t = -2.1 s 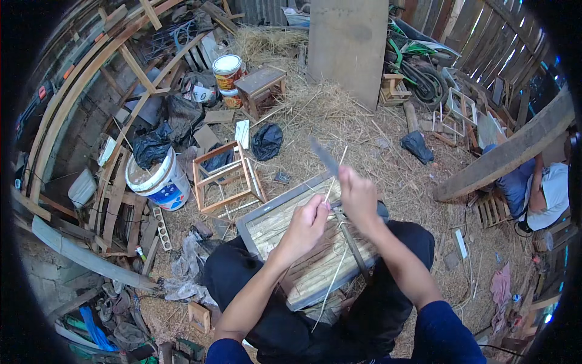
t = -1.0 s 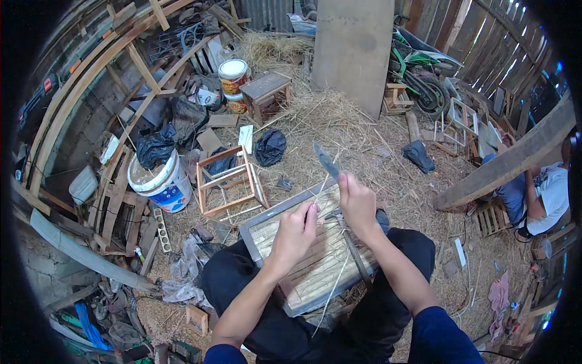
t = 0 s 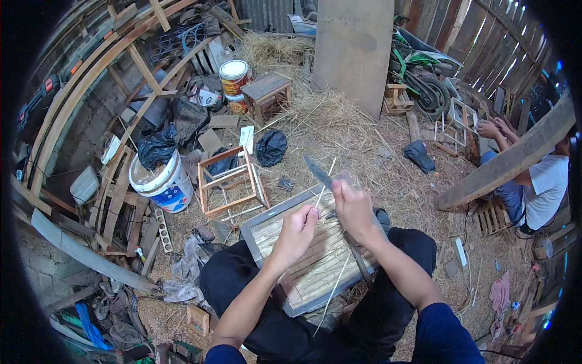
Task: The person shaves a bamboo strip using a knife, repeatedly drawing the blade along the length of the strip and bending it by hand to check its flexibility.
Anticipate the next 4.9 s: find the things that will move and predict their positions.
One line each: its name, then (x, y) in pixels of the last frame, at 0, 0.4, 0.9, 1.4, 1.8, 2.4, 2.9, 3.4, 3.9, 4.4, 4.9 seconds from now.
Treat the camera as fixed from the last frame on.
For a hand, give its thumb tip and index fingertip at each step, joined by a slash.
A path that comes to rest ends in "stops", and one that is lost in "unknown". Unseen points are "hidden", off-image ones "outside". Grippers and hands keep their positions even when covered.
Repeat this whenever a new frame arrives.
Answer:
steel knife: (327, 181) (333, 174) (336, 170) (343, 161) (333, 175) (334, 166) (334, 174) (339, 165) (323, 185) (342, 163) (325, 183)
thin bamboo strip: (311, 212) (315, 212) (318, 212) (323, 208) (319, 215) (316, 215) (320, 212) (321, 217) (316, 211) (321, 213) (316, 214)
left hand: (318, 208)/(319, 217) (318, 208)/(321, 217) (323, 207)/(326, 214) (328, 201)/(330, 210) (324, 204)/(326, 213) (320, 199)/(323, 211) (323, 197)/(325, 211) (325, 203)/(325, 217) (320, 200)/(321, 214) (326, 201)/(325, 215) (321, 202)/(321, 215)
right hand: (336, 181)/(340, 188) (342, 176)/(344, 184) (346, 168)/(347, 179) (347, 168)/(347, 175) (340, 176)/(342, 184) (341, 169)/(340, 177) (342, 175)/(342, 182) (346, 168)/(345, 175) (333, 182)/(335, 187) (345, 166)/(345, 175) (334, 182)/(336, 189)

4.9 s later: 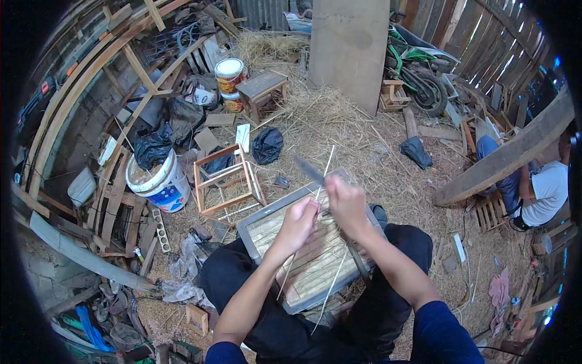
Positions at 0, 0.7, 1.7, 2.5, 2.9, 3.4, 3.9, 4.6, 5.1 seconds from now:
steel knife: (320, 180) (321, 179) (331, 163) (331, 164) (327, 170) (315, 173) (331, 163) (331, 164) (319, 174)
right hand: (329, 179)/(332, 186) (330, 175)/(334, 184) (337, 165)/(337, 170) (336, 167)/(342, 176) (331, 173)/(337, 181) (326, 176)/(332, 181) (334, 167)/(339, 177) (333, 169)/(338, 178) (323, 180)/(331, 188)

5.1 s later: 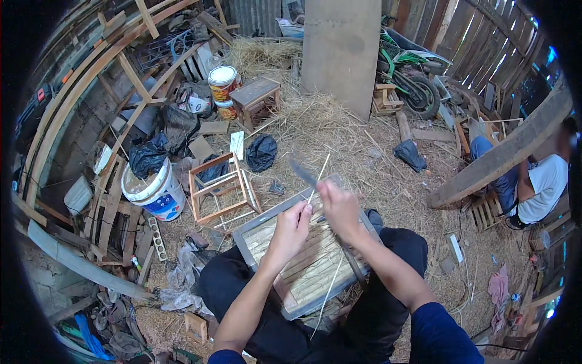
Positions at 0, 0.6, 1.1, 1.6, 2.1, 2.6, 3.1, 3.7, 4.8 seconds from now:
steel knife: (313, 181) (307, 184) (325, 169) (328, 166) (310, 180) (333, 155) (334, 151) (321, 171) (307, 181)
thin bamboo strip: (303, 213) (301, 214) (308, 213) (308, 211) (306, 194) (299, 195) (305, 196) (306, 198) (298, 202)
left hand: (311, 207)/(312, 213) (309, 207)/(310, 214) (315, 207)/(316, 213) (317, 205)/(318, 208) (308, 200)/(308, 188) (303, 195)/(306, 185) (309, 193)/(312, 198) (312, 198)/(314, 200) (302, 203)/(303, 204)
right hand: (317, 187)/(325, 195) (312, 188)/(320, 196) (330, 173)/(335, 182) (332, 172)/(335, 180) (321, 186)/(324, 185) (339, 164)/(339, 161) (337, 159)/(337, 164) (332, 171)/(334, 176) (319, 179)/(322, 184)

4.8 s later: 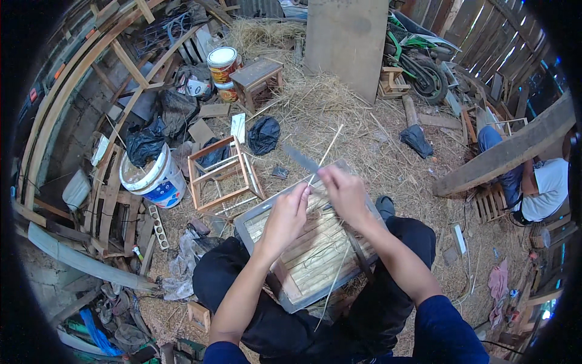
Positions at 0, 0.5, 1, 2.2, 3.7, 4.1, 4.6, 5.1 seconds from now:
steel knife: (314, 167) (301, 180) (308, 173) (327, 160) (322, 161) (313, 170) (308, 171) (334, 148)
left hand: (308, 192)/(310, 193) (300, 188)/(300, 192) (301, 191)/(298, 198) (308, 196)/(306, 206) (308, 198)/(303, 207) (303, 196)/(303, 186) (296, 193)/(297, 179) (302, 193)/(307, 178)
right hand: (327, 166)/(330, 171) (312, 182)/(318, 184) (316, 177)/(319, 179) (331, 166)/(333, 165) (330, 165)/(332, 169) (326, 168)/(328, 167) (318, 173)/(325, 175) (334, 157)/(339, 165)

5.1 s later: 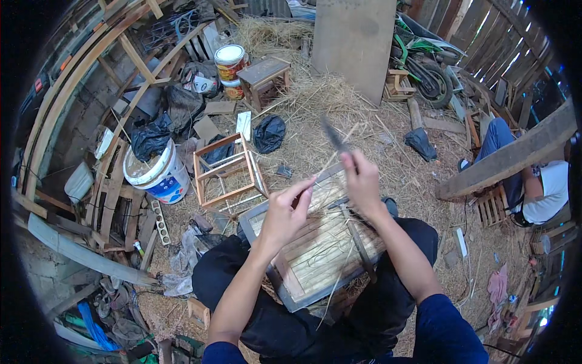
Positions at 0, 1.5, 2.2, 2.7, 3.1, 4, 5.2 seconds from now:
steel knife: (341, 148) (324, 167) (337, 154) (337, 160) (331, 165) (332, 161) (338, 146)
thin bamboo strip: (309, 182) (308, 185) (316, 192) (320, 189) (320, 186) (322, 185) (314, 186)
left hand: (309, 191)/(314, 177) (311, 191)/(315, 181) (317, 198)/(321, 187) (321, 197)/(323, 184) (324, 196)/(324, 184) (327, 199)/(325, 186) (314, 191)/(315, 179)
right hand: (341, 157)/(346, 164) (332, 167)/(340, 175) (341, 159)/(346, 169) (342, 161)/(346, 171) (337, 167)/(342, 176) (335, 168)/(341, 177) (333, 158)/(340, 169)

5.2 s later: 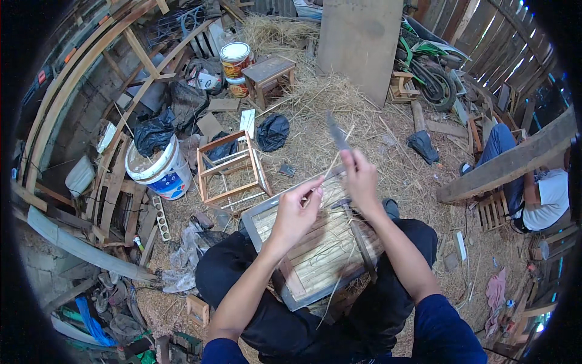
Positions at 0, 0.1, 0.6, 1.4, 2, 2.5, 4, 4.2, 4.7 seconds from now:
steel knife: (343, 146) (349, 143) (350, 148) (360, 140) (336, 162) (337, 164) (349, 154) (342, 160) (357, 143)
thin bamboo strip: (318, 185) (320, 186) (328, 186) (334, 185) (322, 181) (320, 186) stops
left hand: (319, 190)/(320, 178) (321, 192)/(323, 179) (328, 194)/(330, 182) (333, 195)/(334, 183) (326, 191)/(327, 179) (319, 196)/(322, 184) (328, 193)/(332, 190) (325, 193)/(326, 192) (325, 192)/(325, 194)
right hand: (338, 158)/(344, 168) (347, 152)/(351, 164) (347, 158)/(350, 169) (356, 152)/(358, 164) (342, 166)/(347, 176) (342, 165)/(348, 173) (350, 161)/(358, 172) (346, 162)/(354, 172) (354, 154)/(360, 163)

